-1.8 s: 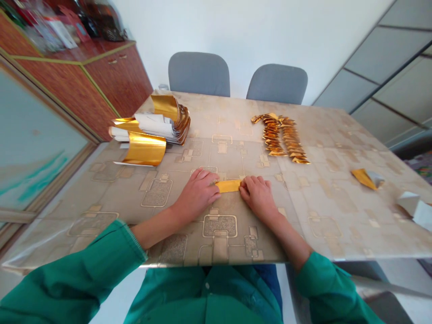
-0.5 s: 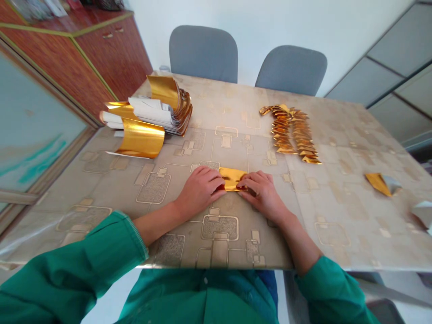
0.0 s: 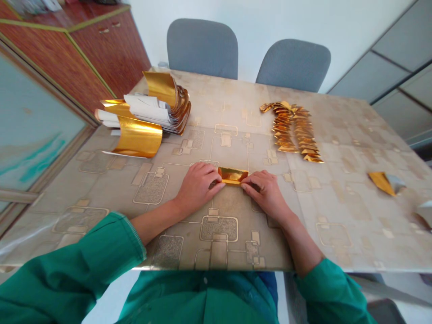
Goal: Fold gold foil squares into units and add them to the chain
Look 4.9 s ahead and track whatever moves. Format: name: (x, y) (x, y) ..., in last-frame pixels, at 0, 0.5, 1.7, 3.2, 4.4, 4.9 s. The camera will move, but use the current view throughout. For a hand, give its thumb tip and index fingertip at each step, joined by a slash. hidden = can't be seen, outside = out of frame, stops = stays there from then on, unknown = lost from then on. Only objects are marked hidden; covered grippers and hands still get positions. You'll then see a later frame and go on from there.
left hand: (224, 183)/(220, 183) (222, 182)/(216, 181) (233, 191)/(234, 190) (230, 188)/(229, 186) (226, 188)/(228, 186) (222, 179)/(219, 180)

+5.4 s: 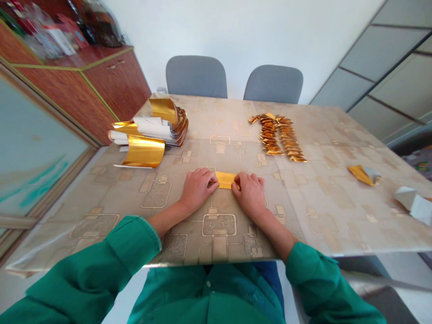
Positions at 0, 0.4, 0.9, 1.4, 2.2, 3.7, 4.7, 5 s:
gold foil square with white backing: (225, 181) (230, 183) (228, 182) (228, 185) (229, 189) (233, 194) (229, 190) (229, 189)
left hand: (217, 182)/(214, 184) (218, 183)/(218, 180) (221, 190)/(218, 187) (221, 193)/(217, 190) (222, 195)/(220, 183) (224, 199)/(226, 198) (220, 186)/(220, 176) (224, 188)/(223, 180)
right hand: (236, 182)/(237, 182) (244, 176)/(241, 175) (236, 177)/(236, 180) (234, 185)/(232, 184) (234, 187)/(235, 189) (254, 202)/(240, 193) (233, 191)/(233, 193) (232, 190)/(234, 192)

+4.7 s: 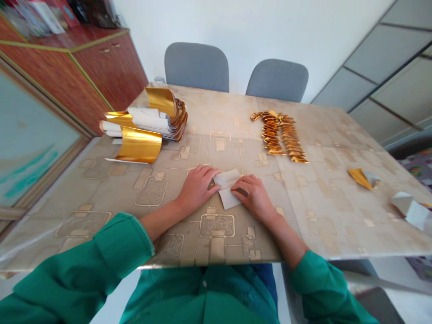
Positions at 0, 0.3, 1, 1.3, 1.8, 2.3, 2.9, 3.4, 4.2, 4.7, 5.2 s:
left hand: (219, 185)/(220, 175) (224, 187)/(223, 179) (223, 189)/(221, 189) (223, 188)/(222, 185) (224, 187)/(228, 172) (225, 188)/(226, 187) (226, 189)/(227, 188) (224, 191)/(228, 189) (221, 198)/(231, 194) (228, 195)/(229, 194) (226, 193)/(228, 193)
right hand: (233, 190)/(233, 193) (231, 190)/(234, 191) (231, 185)/(235, 188) (237, 182)/(234, 167) (237, 179)/(234, 176) (240, 182)/(234, 184) (248, 187)/(236, 182) (243, 188)/(232, 184) (243, 186)/(232, 183) (239, 190)/(230, 188) (233, 194)/(231, 190)

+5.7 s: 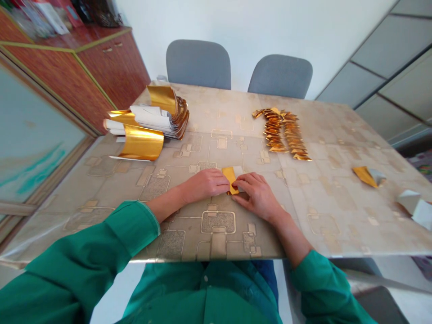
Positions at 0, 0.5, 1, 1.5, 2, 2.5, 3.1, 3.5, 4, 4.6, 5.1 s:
left hand: (227, 189)/(228, 190) (228, 188)/(231, 188) (228, 180)/(226, 179) (230, 190)/(231, 190) (229, 183)/(229, 185) (226, 183)/(227, 182) (232, 187)/(230, 187) (230, 183)/(227, 184) (230, 182)/(226, 183) (229, 182)/(224, 182) (230, 186)/(230, 186)
right hand: (233, 195)/(233, 188) (234, 193)/(235, 191) (227, 188)/(235, 189) (236, 190)/(235, 190) (231, 194)/(234, 188) (233, 191)/(234, 193) (234, 194)/(237, 191) (238, 188)/(239, 190) stops

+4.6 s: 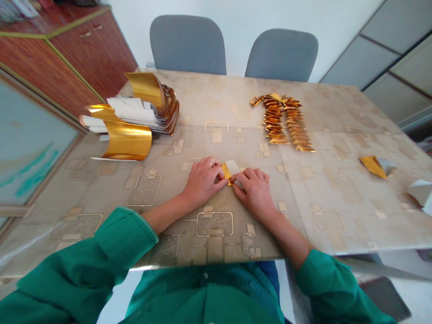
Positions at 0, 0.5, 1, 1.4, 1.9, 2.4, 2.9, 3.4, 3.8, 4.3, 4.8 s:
left hand: (226, 179)/(220, 179) (227, 184)/(227, 184) (222, 192)/(230, 189) (222, 189)/(227, 186) (228, 181)/(225, 183) (221, 192)/(224, 188) (221, 203)/(228, 188) (223, 206)/(229, 187) (222, 206)/(230, 190) stops

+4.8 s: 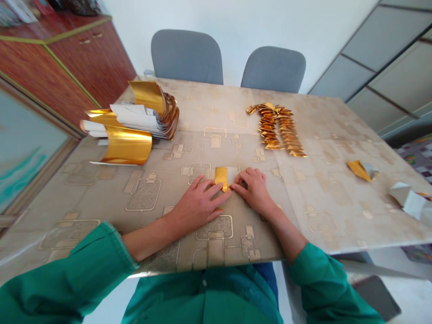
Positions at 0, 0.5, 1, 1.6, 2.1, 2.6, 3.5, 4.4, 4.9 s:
left hand: (221, 210)/(230, 194) (223, 208)/(229, 195) (222, 207)/(228, 195) (220, 210)/(226, 195) (217, 196)/(219, 193) (215, 184)/(215, 184) (220, 197)/(219, 186) (217, 189)/(216, 188) (219, 192)/(220, 193)
right hand: (232, 183)/(236, 185) (230, 183)/(236, 182) (238, 178)/(241, 176) (241, 176)/(237, 176) (235, 183)/(230, 179) (229, 193)/(227, 187) (227, 191)/(224, 182) (228, 196)/(229, 192) (231, 193)/(231, 195)

